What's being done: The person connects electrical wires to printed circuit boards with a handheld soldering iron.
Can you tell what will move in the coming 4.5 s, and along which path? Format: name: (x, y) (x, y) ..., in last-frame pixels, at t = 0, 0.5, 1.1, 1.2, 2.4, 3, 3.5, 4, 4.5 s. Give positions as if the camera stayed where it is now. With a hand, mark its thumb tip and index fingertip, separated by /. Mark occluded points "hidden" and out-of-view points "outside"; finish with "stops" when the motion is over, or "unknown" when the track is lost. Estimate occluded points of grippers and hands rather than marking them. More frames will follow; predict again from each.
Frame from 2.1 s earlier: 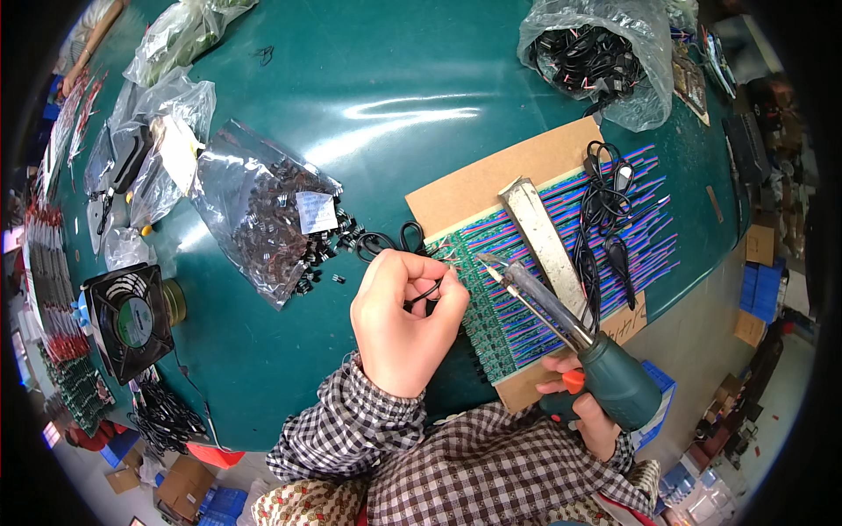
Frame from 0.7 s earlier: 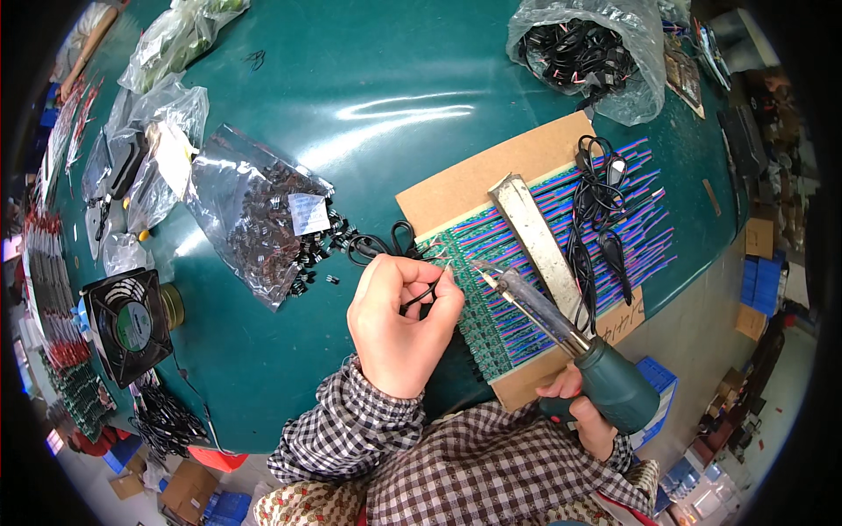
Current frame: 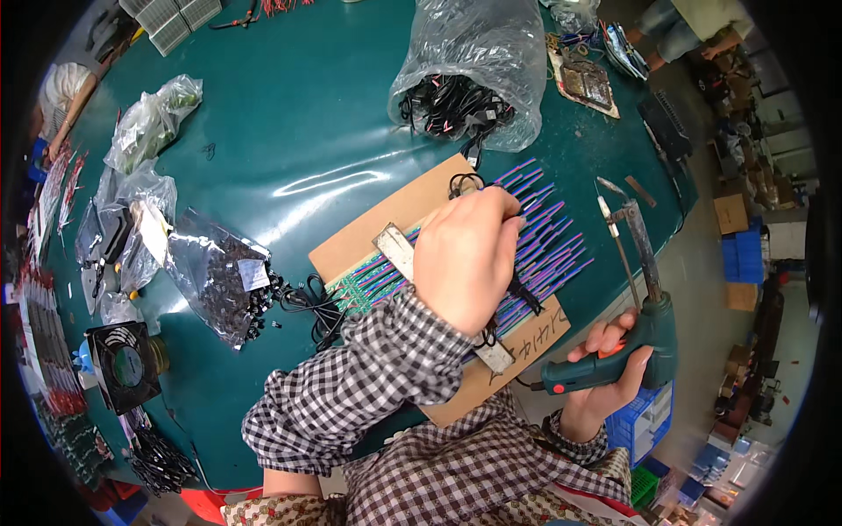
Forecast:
green soldering gun: (653, 321) (651, 310) (521, 307) (523, 306) (527, 374) (515, 380) (514, 378) (516, 376) (516, 383)
coiled black USB cable: (497, 210) (457, 314) (435, 361) (433, 362) (352, 333) (353, 333) (353, 334) stops
left hand: (514, 224)/(508, 207) (487, 310)/(485, 296) (426, 373)/(421, 360) (424, 375)/(420, 364) (366, 322)/(355, 322) (363, 320)/(351, 322) unknown
right hand: (654, 349)/(627, 314) (594, 347)/(603, 299) (450, 359)/(467, 325) (451, 364)/(466, 330) (500, 406)/(497, 390) (487, 413)/(488, 383) (480, 414)/(491, 380) (487, 412)/(488, 377) (484, 420)/(490, 393)

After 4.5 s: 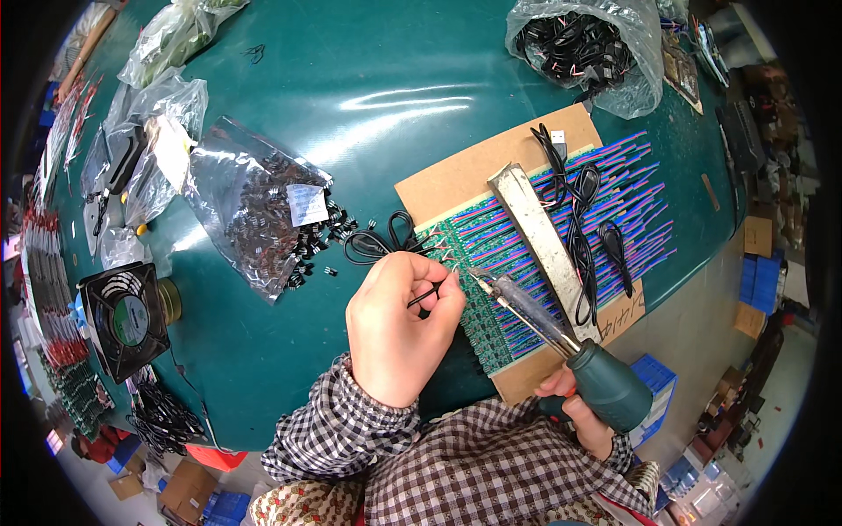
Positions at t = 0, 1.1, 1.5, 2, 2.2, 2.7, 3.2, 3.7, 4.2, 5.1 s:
green soldering gun: (593, 366) (596, 367) (655, 357) (701, 331) (708, 329) (718, 321) (656, 314) (636, 305) (617, 262) (597, 293)
coiled black USB cable: (553, 164) (553, 164) (553, 164) (546, 165) (596, 153) (576, 353) (533, 369) (529, 374) (513, 381) (480, 377)
right hand: (557, 402)/(563, 372) (553, 404)/(567, 373) (630, 389)/(611, 351) (694, 356)/(675, 319) (702, 352)/(685, 315) (678, 369)/(680, 301) (563, 364)/(598, 318) (551, 353)/(573, 325) (567, 339)/(573, 274) (531, 338)/(542, 317)

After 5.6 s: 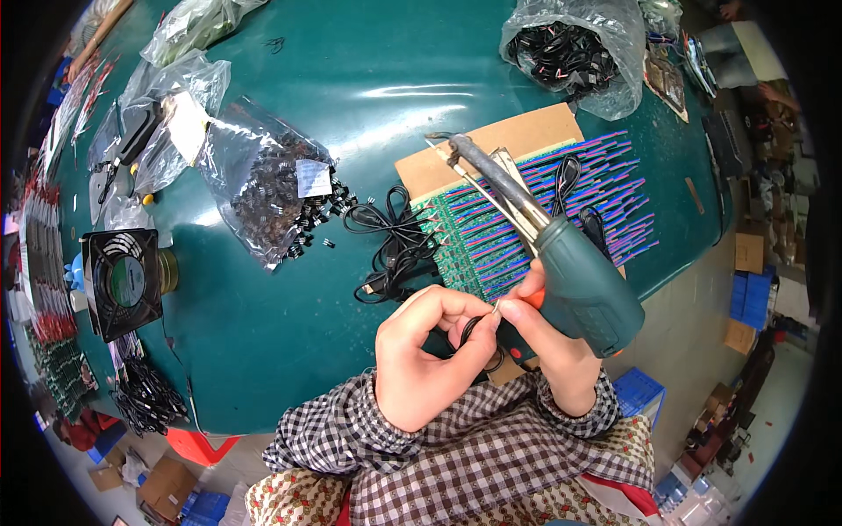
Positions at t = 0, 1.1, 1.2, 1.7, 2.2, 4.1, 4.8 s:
green soldering gun: (571, 258) (584, 350) (582, 351) (578, 349) (587, 348) (578, 359) (582, 359)
coiled black USB cable: (471, 331) (426, 272) (426, 272) (428, 272) (427, 272) (426, 284) (425, 283)
left hand: (487, 322)/(482, 315) (437, 258)/(427, 253) (438, 259)/(427, 254) (436, 258)/(426, 257) (435, 257)/(431, 253) (438, 264)/(431, 262) (438, 264)/(431, 262)
right hand: (511, 303)/(528, 278) (558, 382)/(554, 357) (544, 387)/(555, 349) (539, 384)/(555, 348) (557, 382)/(556, 342) (539, 395)/(547, 366) (540, 393)/(554, 356)

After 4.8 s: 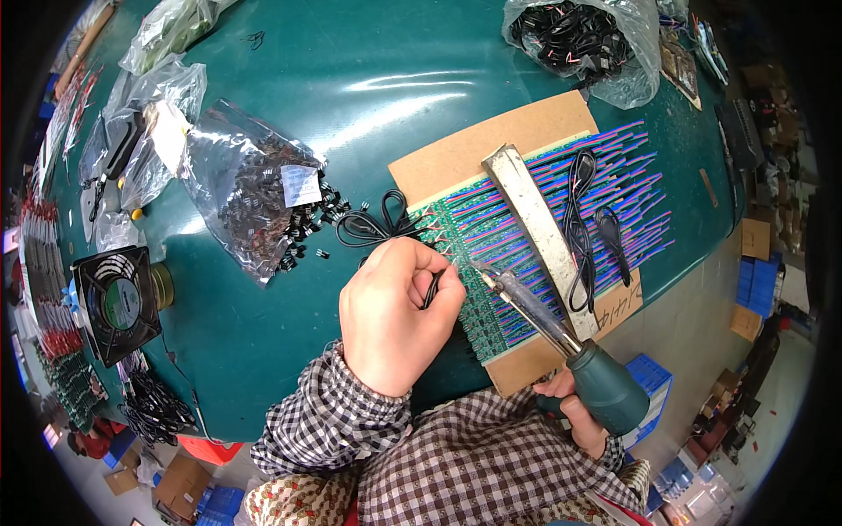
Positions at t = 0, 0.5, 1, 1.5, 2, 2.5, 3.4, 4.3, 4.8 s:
green soldering gun: (593, 367) (639, 363) (697, 328) (700, 322) (684, 321) (647, 306) (671, 287) (616, 294) (603, 307)
coiled black USB cable: (429, 289) (425, 285) (383, 276) stops
coiled black USB cable: (579, 252) (583, 264) (587, 274) (568, 299) (509, 320) (486, 324) (394, 291) (479, 370) (459, 365)
left hand: (442, 274)/(433, 272) (444, 274)/(433, 273) (556, 309)/(584, 283) (550, 337)/(566, 311) (573, 345)/(580, 338) (539, 386)/(543, 370) (373, 274)/(380, 270) (511, 354)/(504, 344) (484, 345)/(479, 335)
right hand: (549, 402)/(565, 363) (617, 396)/(600, 354) (692, 355)/(674, 318) (694, 345)/(676, 307) (607, 350)/(639, 320) (573, 359)/(596, 318) (623, 327)/(633, 287) (546, 336)/(565, 309) (531, 353)/(553, 322)

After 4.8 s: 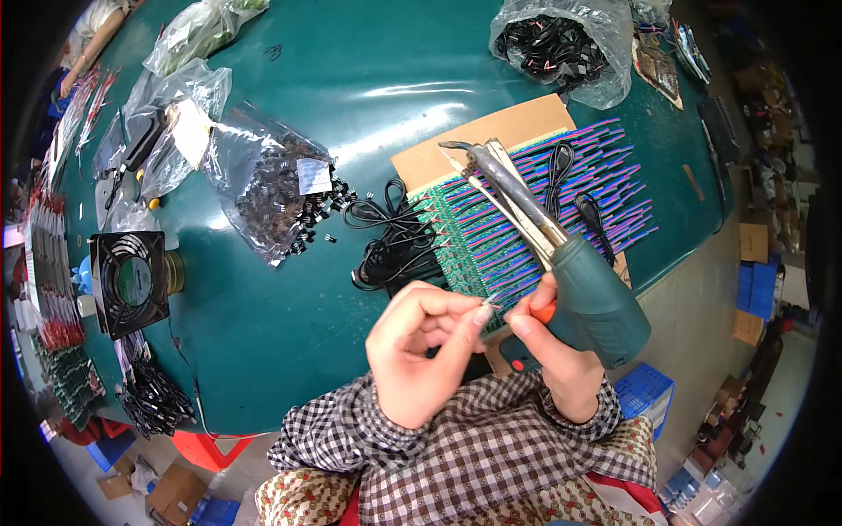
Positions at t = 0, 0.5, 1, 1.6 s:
green soldering gun: (584, 274) (616, 314) (587, 270) (586, 271)
coiled black USB cable: (454, 331) (426, 287) (458, 336) (471, 337)
left hand: (477, 313)/(471, 302) (447, 264)/(441, 264) (489, 318)/(483, 306) (494, 317)/(486, 311)
right hand: (521, 320)/(539, 289) (589, 344)/(577, 326) (527, 312)/(536, 289) (516, 310)/(531, 292)

